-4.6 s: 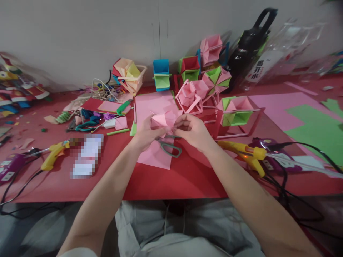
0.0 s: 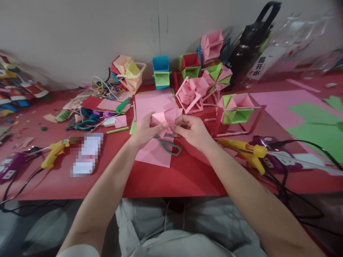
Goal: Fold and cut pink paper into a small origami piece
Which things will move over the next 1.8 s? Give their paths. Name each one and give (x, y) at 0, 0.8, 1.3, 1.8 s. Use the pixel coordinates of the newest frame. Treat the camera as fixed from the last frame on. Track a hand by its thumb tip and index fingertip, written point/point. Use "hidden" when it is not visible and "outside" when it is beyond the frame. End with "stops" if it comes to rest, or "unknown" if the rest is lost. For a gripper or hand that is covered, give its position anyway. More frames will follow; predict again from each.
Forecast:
left hand: (171, 124)/(164, 118) (163, 115)/(160, 121) (157, 111)/(152, 125) (154, 110)/(149, 126)

